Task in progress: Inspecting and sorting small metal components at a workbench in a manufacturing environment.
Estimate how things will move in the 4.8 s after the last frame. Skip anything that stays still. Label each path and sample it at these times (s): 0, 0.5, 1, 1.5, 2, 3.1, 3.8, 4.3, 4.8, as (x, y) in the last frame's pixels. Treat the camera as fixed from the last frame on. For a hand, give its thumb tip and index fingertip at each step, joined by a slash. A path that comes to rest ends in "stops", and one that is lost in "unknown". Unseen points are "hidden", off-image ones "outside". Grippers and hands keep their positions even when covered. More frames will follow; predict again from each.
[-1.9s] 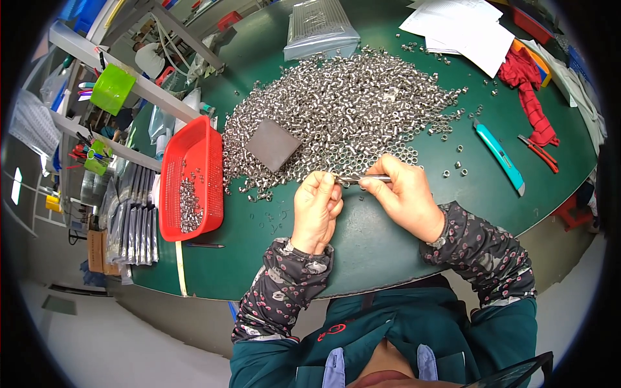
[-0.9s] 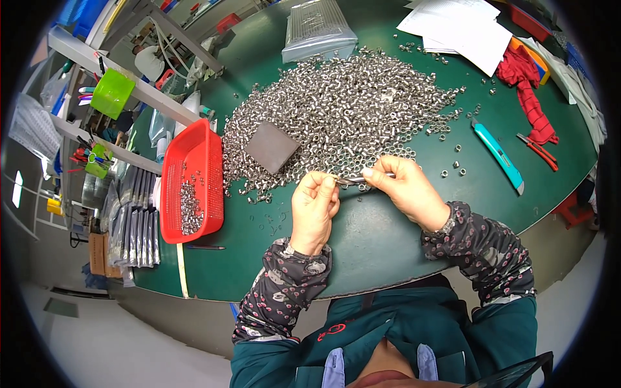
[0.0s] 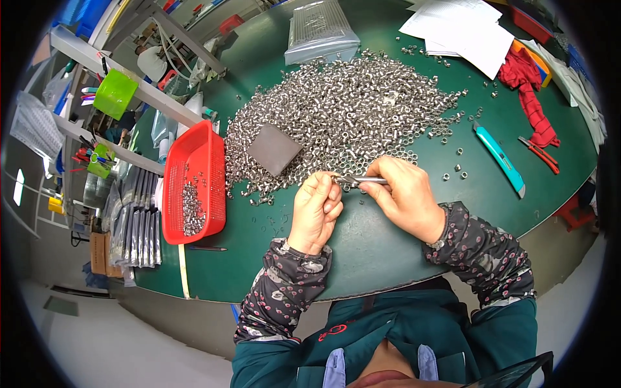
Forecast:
steel drill bit: (363, 179) (363, 182) (363, 182) (360, 183) (360, 183) (376, 163) (460, 125) (497, 134) (497, 138)
left hand: (322, 176)/(335, 178) (326, 178)/(336, 181) (327, 179)/(335, 180) (327, 179)/(334, 182) (328, 180)/(333, 179) (327, 176)/(340, 190) (316, 178)/(328, 187) (316, 175)/(328, 184) (327, 182)/(337, 186)
right hand: (366, 187)/(376, 179) (364, 187)/(375, 183) (366, 182)/(376, 187) (364, 180)/(374, 195) (365, 175)/(376, 199) (364, 171)/(367, 171) (459, 129)/(464, 126) (508, 135)/(511, 133) (493, 165)/(496, 159)

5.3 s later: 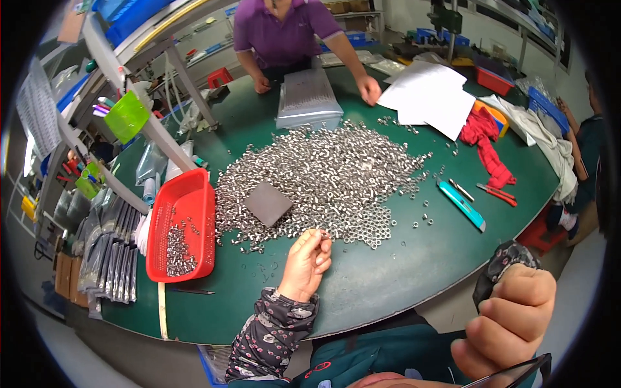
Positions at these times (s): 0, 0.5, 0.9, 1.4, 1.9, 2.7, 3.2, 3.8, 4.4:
teal utility knife: (462, 205) (462, 205) (462, 205) (459, 202) (462, 195) (386, 176) (365, 204) (353, 230) (351, 230)
small metal ring: (323, 234) (326, 233) (330, 233) (331, 231) (334, 231) (322, 231) (311, 228) stops
left hand: (318, 233)/(327, 238) (319, 233)/(326, 236) (323, 233)/(331, 234) (325, 232)/(331, 234) (327, 233)/(333, 234) (315, 233)/(321, 230) (304, 229)/(311, 225) (300, 225)/(307, 222) (301, 223)/(309, 228)
right hand: (467, 340)/(460, 350) (461, 215)/(467, 199) (467, 219)/(474, 206) (470, 214)/(479, 206) (474, 208)/(481, 204) (402, 190)/(405, 173) (386, 216)/(387, 197) (372, 242)/(366, 224) (372, 240)/(367, 224)

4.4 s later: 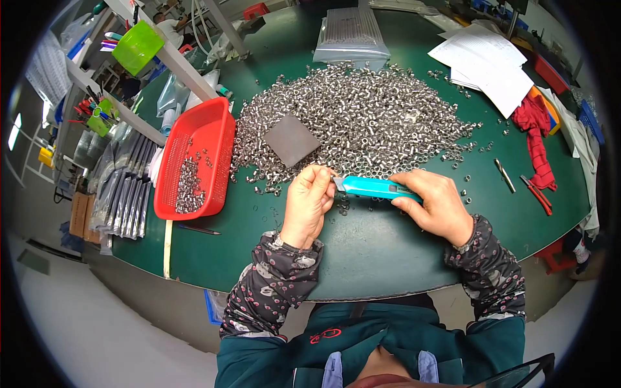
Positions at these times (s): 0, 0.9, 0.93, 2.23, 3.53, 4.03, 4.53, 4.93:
teal utility knife: (379, 188) (409, 156) (411, 150) (425, 134) (380, 192) stops
right hand: (399, 203)/(397, 183) (419, 176)/(421, 156) (423, 171)/(424, 152) (432, 155)/(432, 145) (395, 205)/(394, 191) (396, 201)/(397, 187) stops

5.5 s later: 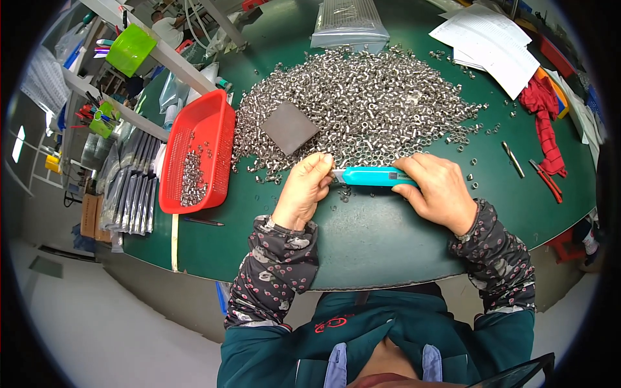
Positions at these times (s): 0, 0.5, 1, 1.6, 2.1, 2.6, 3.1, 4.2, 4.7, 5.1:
teal utility knife: (378, 177) (380, 181) (386, 181) (385, 170) (379, 177) (378, 176) (380, 172) (381, 204) (410, 137) (411, 139)
small metal ring: (332, 171) (338, 179) (346, 189) (329, 159) (332, 158) (331, 161) (331, 163) (322, 157) (315, 171) hidden
left hand: (328, 156)/(329, 171) (336, 169)/(334, 181) (347, 180)/(340, 192) (321, 156)/(326, 152) (322, 157)/(326, 151) (322, 158)/(327, 155) (323, 160)/(331, 157) (310, 150)/(324, 160) (305, 149)/(319, 156) (340, 181)/(338, 173)
right hand: (401, 188)/(401, 169) (407, 190)/(407, 170) (416, 185)/(412, 167) (404, 185)/(406, 166) (396, 192)/(395, 179) (395, 189)/(395, 174) (399, 185)/(401, 167) (408, 202)/(408, 187) (426, 155)/(432, 135) (425, 157)/(432, 136)

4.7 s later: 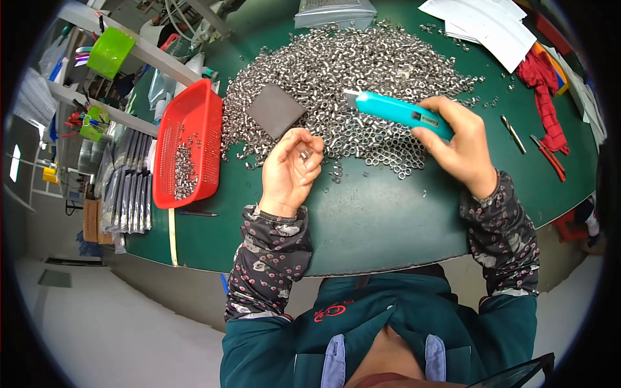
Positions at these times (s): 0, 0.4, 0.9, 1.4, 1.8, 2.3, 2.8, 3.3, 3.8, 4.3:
teal utility knife: (402, 113) (403, 115) (398, 122) (383, 144) (379, 149) (377, 150) (380, 147) (375, 153) stops
small metal ring: hidden (335, 158) (327, 143) (321, 138) (322, 139) (323, 142) (320, 135) (320, 140) stops
left hand: (292, 132)/(308, 138) (332, 163)/(330, 154) (322, 146)/(323, 145) (314, 139)/(323, 134) (311, 137)/(323, 133) (312, 138)/(325, 137) (310, 136)/(320, 132) (310, 138)/(319, 136) stops
right hand: (420, 131)/(425, 110) (419, 133)/(426, 111) (417, 138)/(422, 116) (402, 159)/(404, 138) (398, 162)/(398, 145) (397, 162)/(396, 148) (398, 161)/(398, 143) (394, 165)/(394, 148) stops

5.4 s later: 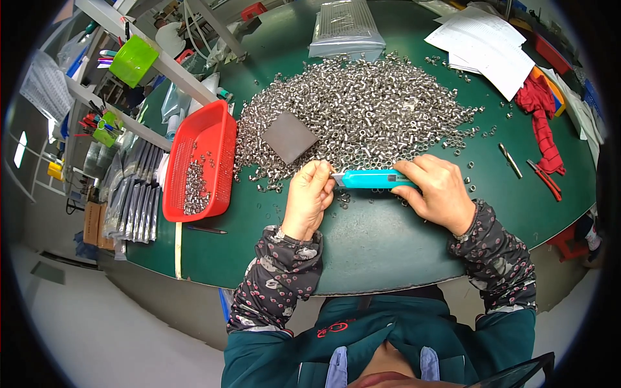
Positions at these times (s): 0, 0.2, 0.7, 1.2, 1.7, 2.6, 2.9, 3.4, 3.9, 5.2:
small metal ring: (331, 173) (331, 174) (338, 181) (341, 190) (345, 196) (331, 167) (332, 166) (333, 169) (333, 171) (337, 176)
left hand: (324, 162)/(331, 173) (325, 163)/(330, 173) (332, 170)/(334, 183) (339, 182)/(340, 192) (346, 188)/(342, 198) (323, 164)/(328, 162) (322, 166)/(326, 160) (322, 168)/(328, 164) (323, 169)/(329, 165) (327, 173)/(334, 173)
right hand: (401, 190)/(401, 170) (403, 189)/(403, 170) (406, 191)/(406, 170) (412, 190)/(411, 170) (413, 189)/(408, 170) (401, 193)/(403, 174) (396, 194)/(396, 183) (396, 194)/(395, 183) (397, 193)/(399, 176) (405, 187)/(406, 167)

